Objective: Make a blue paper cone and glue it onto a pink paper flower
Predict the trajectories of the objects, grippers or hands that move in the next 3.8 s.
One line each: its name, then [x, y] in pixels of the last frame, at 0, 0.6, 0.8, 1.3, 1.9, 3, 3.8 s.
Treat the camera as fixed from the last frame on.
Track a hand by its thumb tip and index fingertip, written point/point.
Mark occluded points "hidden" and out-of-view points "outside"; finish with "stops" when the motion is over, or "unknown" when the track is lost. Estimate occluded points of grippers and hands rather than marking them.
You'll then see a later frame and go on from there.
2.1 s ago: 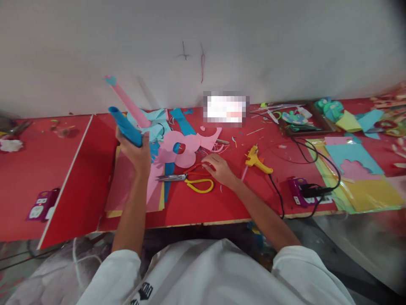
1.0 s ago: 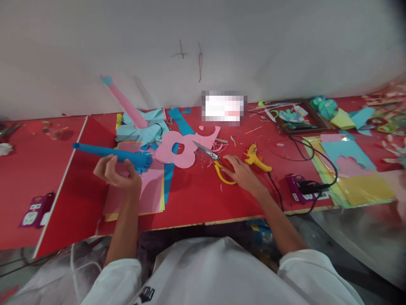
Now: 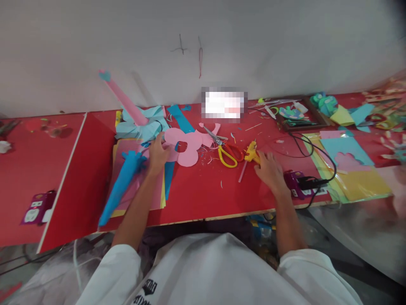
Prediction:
pink paper flower: [181, 147] [177, 147] [185, 152] [190, 158] [195, 159] [196, 163] [196, 163]
yellow hot glue gun: [254, 154] [257, 151] [259, 151] [262, 150] [255, 152] [212, 158] [207, 156]
left hand: [171, 145]/[166, 133] [169, 142]/[168, 137] [175, 146]/[175, 141] [182, 151]/[184, 146] [189, 155]/[189, 145] [188, 154]/[192, 147] [188, 154]/[194, 146]
right hand: [258, 165]/[257, 152] [257, 159]/[258, 152] [256, 157]/[259, 153] [257, 155]/[259, 154] [252, 158]/[252, 157] [212, 159]/[212, 158] [208, 158]/[209, 156]

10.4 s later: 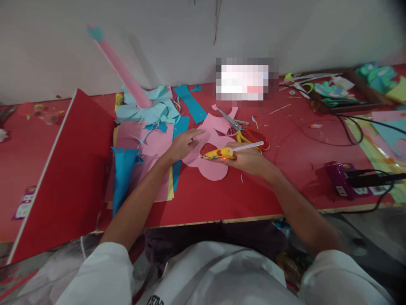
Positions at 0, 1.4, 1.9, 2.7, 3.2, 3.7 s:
yellow hot glue gun: [220, 154] hidden hidden [248, 141] [283, 137] [307, 144]
left hand: [198, 140]/[205, 132] [199, 141]/[205, 132] [199, 141]/[205, 132] [198, 141]/[205, 132] [198, 136]/[203, 131] [198, 131]/[202, 125]

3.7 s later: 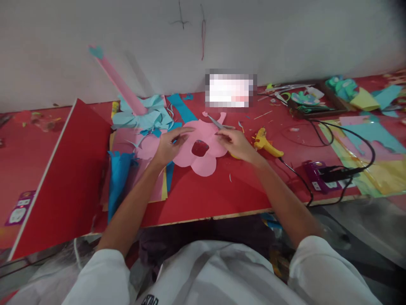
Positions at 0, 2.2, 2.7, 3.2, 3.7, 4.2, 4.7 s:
blue paper cone: [118, 178] hidden [191, 137] stops
pink paper flower: [200, 148] [243, 129] [238, 123] [231, 139] [222, 150] [210, 144] [190, 123]
right hand: [217, 138]/[214, 138] [261, 116]/[253, 119] [260, 117]/[247, 114] [247, 130]/[236, 130] [256, 127]/[244, 130] [262, 128]/[240, 129] [231, 97]/[236, 120]

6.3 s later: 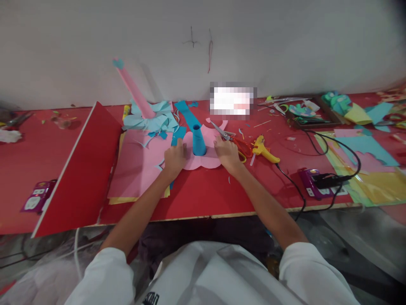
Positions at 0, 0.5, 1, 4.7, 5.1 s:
blue paper cone: [199, 141] [199, 141] [199, 141] [200, 132] [200, 132]
left hand: [186, 145]/[181, 143] [195, 154]/[194, 144] [195, 147]/[186, 128] [206, 137]/[200, 135] unknown
right hand: [216, 142]/[217, 140] [209, 154]/[206, 146] [226, 146]/[220, 139] [209, 141]/[212, 148] [208, 148]/[211, 155]

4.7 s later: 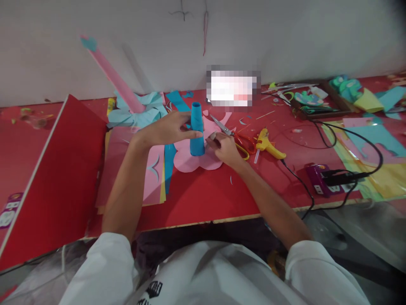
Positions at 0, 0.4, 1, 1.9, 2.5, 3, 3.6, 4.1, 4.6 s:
blue paper cone: [197, 130] [197, 131] [197, 131] [188, 103] [194, 122] [193, 121] [193, 122] [196, 127] [196, 117]
pink paper flower: [198, 150] [198, 150] [198, 150] [194, 137] [194, 145] [193, 145] [193, 145] [193, 146] [195, 143]
metal tweezers: [210, 140] [213, 145] [206, 156] [239, 130] [209, 140] [209, 139] [208, 141] [222, 132] [232, 128]
right hand: [207, 138]/[210, 146] [206, 146]/[210, 153] [198, 158]/[196, 158] [238, 124]/[233, 134] [200, 141]/[206, 148] [200, 140]/[206, 147] [199, 141]/[205, 149] [214, 130]/[215, 137] [226, 124]/[224, 131]

